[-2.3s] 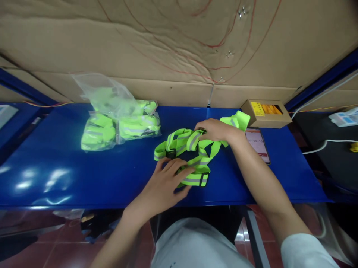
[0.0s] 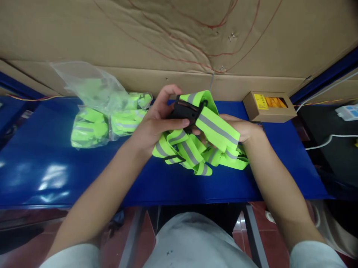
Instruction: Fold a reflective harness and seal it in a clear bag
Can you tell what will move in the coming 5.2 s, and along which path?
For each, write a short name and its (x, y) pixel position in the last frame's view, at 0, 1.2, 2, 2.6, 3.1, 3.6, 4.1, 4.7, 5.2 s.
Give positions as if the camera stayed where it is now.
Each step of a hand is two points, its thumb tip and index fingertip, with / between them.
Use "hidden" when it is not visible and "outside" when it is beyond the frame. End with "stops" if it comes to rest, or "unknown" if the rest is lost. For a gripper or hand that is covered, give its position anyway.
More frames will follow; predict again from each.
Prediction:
neon green reflective harness: (199, 138) (190, 125) (201, 142) (204, 140) (195, 132) (199, 136) (211, 119) (204, 119) (209, 115)
left hand: (192, 125)/(182, 95) (149, 147)/(155, 134) (200, 198)/(196, 181) (186, 122)/(187, 119) unknown
right hand: (206, 123)/(194, 127) (244, 89)/(242, 78) (224, 131)/(207, 129) (214, 141)/(215, 120) (226, 131)/(231, 115) (207, 111)/(203, 111) (238, 80)/(226, 74) (247, 85)/(234, 72) (234, 73)/(239, 82)

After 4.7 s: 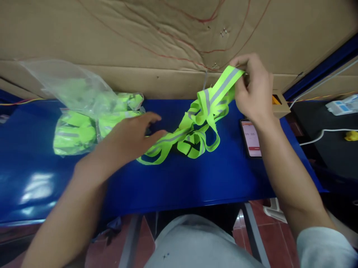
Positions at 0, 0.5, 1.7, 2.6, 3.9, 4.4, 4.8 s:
neon green reflective harness: (199, 119) (204, 115) (193, 112) (169, 101) (170, 113) (200, 122) (187, 142)
left hand: (166, 132)/(162, 126) (196, 93)/(191, 96) (165, 91)/(149, 70) unknown
right hand: (241, 83)/(227, 70) (228, 71)/(233, 79) (246, 73)/(239, 44) (201, 108)/(215, 88) (247, 106)/(247, 91) (267, 109)/(267, 90) (218, 179)/(196, 148)

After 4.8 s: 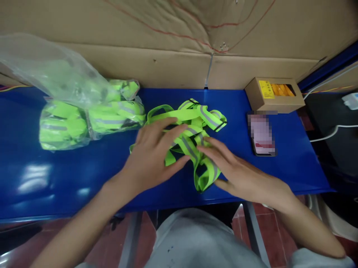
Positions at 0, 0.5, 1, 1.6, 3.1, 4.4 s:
neon green reflective harness: (189, 138) (187, 147) (189, 139) (188, 136) (191, 135) (182, 134)
left hand: (183, 154)/(183, 130) (170, 156)/(186, 156) (184, 156)/(190, 152) (203, 136)/(203, 138) (183, 136)/(198, 125) (199, 158)/(201, 142)
right hand: (221, 178)/(200, 145) (209, 137)/(207, 123) (221, 123)/(228, 130) (238, 114)/(232, 119) (211, 144)/(209, 121) (204, 159)/(202, 139)

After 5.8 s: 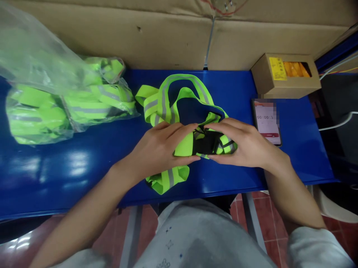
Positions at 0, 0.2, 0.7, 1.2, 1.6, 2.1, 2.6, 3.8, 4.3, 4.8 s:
neon green reflective harness: (179, 128) (178, 129) (179, 124) (177, 125) (179, 123) (179, 127) (181, 126) (180, 123) (180, 121) (190, 115)
left hand: (198, 157)/(197, 126) (192, 156)/(196, 126) (170, 126)/(181, 120) (184, 132)/(190, 128) (195, 158)/(201, 135) (196, 165)/(205, 143) (200, 163)/(203, 142) (199, 154)/(199, 136) (197, 155)/(200, 134) (185, 143)/(199, 135)
right hand: (209, 155)/(203, 130) (211, 152)/(205, 128) (212, 152)/(206, 128) (210, 153)/(204, 130) (210, 157)/(203, 133) (212, 164)/(203, 140) (211, 163)/(202, 140) (210, 153)/(200, 132) (209, 155)/(204, 134) (222, 136)/(220, 134)

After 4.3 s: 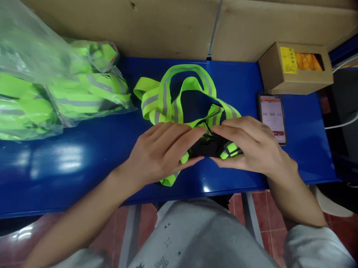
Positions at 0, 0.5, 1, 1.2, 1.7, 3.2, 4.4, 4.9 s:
neon green reflective harness: (182, 118) (193, 111) (190, 116) (191, 116) (188, 130) (181, 120) (155, 115) (160, 108)
left hand: (200, 155)/(204, 132) (187, 142)/(203, 134) (183, 147)/(195, 125) (183, 143)/(192, 130) (165, 150)/(165, 152) (187, 143)/(195, 133) unknown
right hand: (212, 155)/(209, 132) (228, 134)/(226, 133) (225, 135)/(227, 145) (222, 134)/(226, 146) (222, 133)/(221, 141) (202, 149)/(196, 128) (244, 124)/(263, 86) (311, 95)/(309, 71)

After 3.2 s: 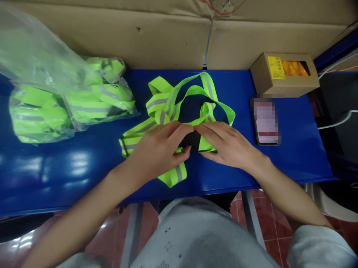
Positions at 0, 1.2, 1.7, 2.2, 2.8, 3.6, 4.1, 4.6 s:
neon green reflective harness: (179, 123) (156, 118) (161, 111) (174, 125) (170, 115) (175, 104) (171, 102) (166, 109)
right hand: (199, 149)/(193, 130) (235, 125)/(246, 91) (289, 97)/(284, 78) (196, 174)/(187, 161) (202, 116)/(202, 116) (239, 72)/(226, 66) (241, 79)/(223, 72) (181, 134)/(189, 129)

